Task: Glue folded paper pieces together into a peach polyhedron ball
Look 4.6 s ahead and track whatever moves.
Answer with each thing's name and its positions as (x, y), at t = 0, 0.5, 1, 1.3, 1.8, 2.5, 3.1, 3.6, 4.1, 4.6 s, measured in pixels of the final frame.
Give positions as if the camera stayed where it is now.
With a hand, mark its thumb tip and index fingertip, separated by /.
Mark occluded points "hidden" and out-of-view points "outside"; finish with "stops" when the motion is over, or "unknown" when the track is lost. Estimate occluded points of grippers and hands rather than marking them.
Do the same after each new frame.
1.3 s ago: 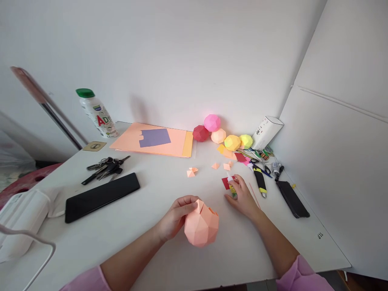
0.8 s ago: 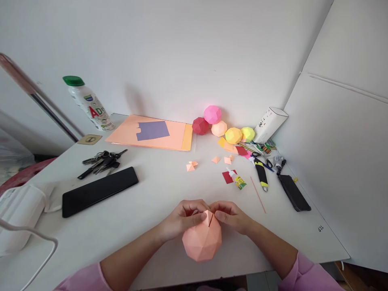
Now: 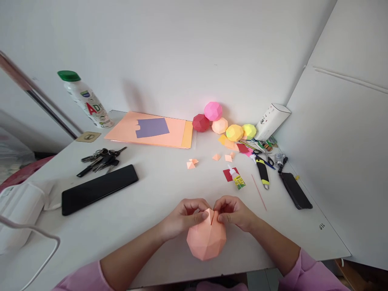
unfinished peach paper polyhedron ball: (206, 236) (206, 237) (206, 238) (206, 238) (206, 242) (208, 246) (214, 243) (213, 238) (212, 208) (212, 210)
left hand: (209, 213)/(209, 222) (210, 215)/(208, 225) (209, 215)/(205, 227) (210, 215)/(206, 227) (212, 221)/(202, 230) (213, 223)/(201, 234) (216, 225)/(205, 235) (217, 236)/(208, 243) (212, 216)/(211, 195) (213, 214)/(209, 225)
right hand: (218, 218)/(216, 211) (217, 220)/(216, 212) (218, 220)/(217, 213) (217, 220)/(217, 213) (216, 221)/(216, 216) (214, 221)/(216, 217) (214, 219)/(215, 219) (218, 223)/(213, 220) (221, 209)/(219, 203) (218, 213)/(217, 208)

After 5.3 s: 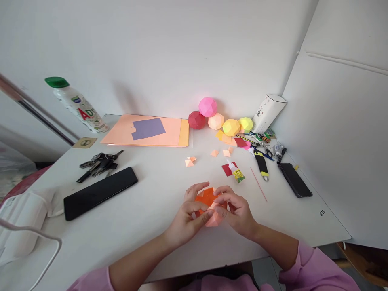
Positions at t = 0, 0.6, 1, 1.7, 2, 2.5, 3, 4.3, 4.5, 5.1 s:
unfinished peach paper polyhedron ball: (210, 206) (210, 206) (210, 203) (212, 193) (210, 198) (209, 200) (209, 201) (210, 192) (211, 194) (216, 203)
left hand: (213, 209)/(212, 221) (213, 208)/(213, 216) (215, 218)/(209, 186) (209, 206)/(213, 189) (207, 209)/(211, 208) (206, 211)/(208, 219) (211, 215)/(211, 214) (201, 198)/(205, 198) (202, 200)/(207, 200) (215, 222)/(208, 182)
right hand: (217, 207)/(215, 206) (216, 207)/(216, 207) (219, 205)/(218, 200) (217, 201)/(217, 206) (214, 208)/(213, 208) (214, 208)/(213, 211) (216, 208)/(214, 212) (226, 185)/(220, 183) (226, 188)/(222, 185) (226, 191)/(220, 184)

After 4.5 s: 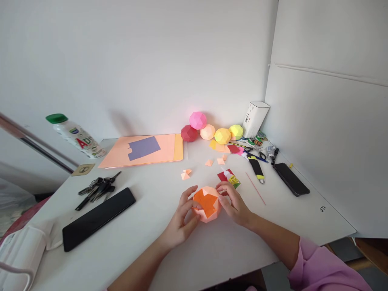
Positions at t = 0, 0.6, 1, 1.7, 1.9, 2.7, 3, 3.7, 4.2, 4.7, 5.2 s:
unfinished peach paper polyhedron ball: (207, 204) (212, 212) (219, 221) (211, 208) (211, 209) (210, 208) (211, 207) (206, 204) (207, 205) stops
glue bottle with yellow-green label: (233, 179) (233, 179) (233, 179) (233, 179) (233, 179) (233, 179) (233, 179) (234, 176) (239, 196) (231, 216) (231, 220)
left hand: (198, 212)/(203, 211) (213, 233)/(202, 193) (210, 229)/(215, 209) (203, 218)/(205, 223) (204, 218)/(208, 228) (208, 224)/(209, 224) (206, 221)/(207, 224) (204, 216)/(205, 221) (204, 217)/(205, 222) stops
right hand: (220, 196)/(217, 193) (221, 199)/(215, 193) (219, 203)/(214, 200) (213, 224)/(213, 218) (211, 225)/(216, 224) (215, 221)/(211, 222) (229, 190)/(225, 184) (232, 179)/(233, 173) (239, 204)/(239, 188) (230, 228)/(229, 206) (228, 240)/(227, 207)

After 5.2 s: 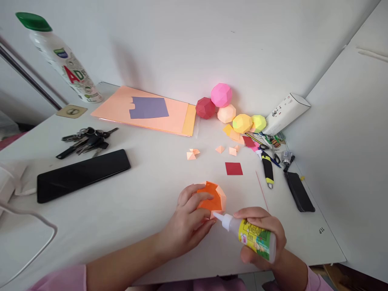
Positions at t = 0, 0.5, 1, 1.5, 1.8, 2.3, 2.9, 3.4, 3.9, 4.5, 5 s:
glue bottle with yellow-green label: (250, 235) (248, 245) (249, 250) (246, 255) (246, 253) (247, 254) (246, 263) (242, 263) (245, 254) (267, 208) (257, 170)
left hand: (209, 215)/(211, 220) (211, 215)/(211, 222) (211, 215)/(211, 222) (210, 215)/(211, 223) (210, 215)/(211, 221) (210, 216)/(211, 222) (208, 214)/(208, 221) (207, 214)/(209, 220) (208, 215)/(208, 221) (206, 212)/(209, 218) (200, 211)/(207, 213)
right hand: (243, 260)/(251, 221) (235, 277)/(251, 230) (231, 280)/(248, 236) (232, 283)/(247, 241) (229, 283)/(246, 241) (229, 285)/(248, 240) (230, 277)/(249, 271) (227, 279)/(241, 258) (227, 263)/(243, 247) (263, 211)/(271, 199) (265, 167)/(255, 174)

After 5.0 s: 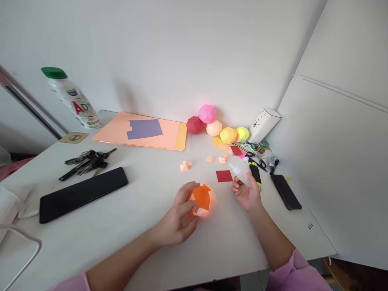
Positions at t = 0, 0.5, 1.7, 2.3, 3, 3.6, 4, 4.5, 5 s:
glue bottle with yellow-green label: (242, 173) (237, 181) (224, 171) (212, 192) (227, 190) (222, 194) (223, 199) stops
small folded peach paper piece: (210, 159) (210, 159) hidden (199, 205) (199, 218) (200, 226) (200, 227) (201, 229) (201, 231)
left hand: (193, 216)/(199, 216) (187, 202)/(196, 195) (192, 200)/(194, 198) (193, 207)/(194, 210) (198, 214)/(196, 226) (198, 221)/(200, 228) (200, 220)/(199, 229) (200, 222)/(198, 229) (200, 224)/(196, 232)
right hand: (247, 170)/(241, 177) (232, 182)/(231, 179) (212, 183)/(216, 177) (205, 209)/(207, 187) (225, 203)/(221, 186) (218, 207)/(218, 194) (216, 214)/(216, 198) (215, 212)/(214, 199) (217, 214)/(215, 201)

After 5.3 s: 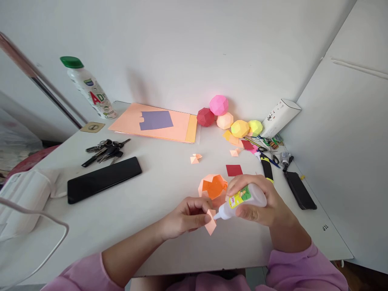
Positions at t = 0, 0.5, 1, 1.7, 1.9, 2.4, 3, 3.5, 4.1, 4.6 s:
glue bottle with yellow-green label: (243, 200) (244, 200) (243, 198) (240, 192) (243, 183) (257, 163) (240, 173) (245, 173) stops
small folded peach paper piece: (210, 222) (210, 223) (210, 224) (209, 223) (209, 223) (207, 213) (217, 233) (221, 225) (222, 228) (223, 227)
left hand: (212, 217)/(207, 224) (212, 218)/(208, 224) (212, 218)/(209, 224) (210, 219)/(207, 224) (211, 218)/(206, 225) (208, 211)/(210, 222) (214, 237)/(215, 243) (216, 228)/(219, 237) (220, 236)/(223, 245) (220, 232)/(222, 240)
right hand: (233, 214)/(231, 199) (233, 216)/(232, 199) (234, 212)/(231, 198) (235, 201)/(231, 189) (237, 189)/(234, 180) (250, 169)/(258, 161) (235, 177)/(236, 169) (226, 240)/(221, 232) (228, 235)/(228, 232) (222, 238)/(227, 231)

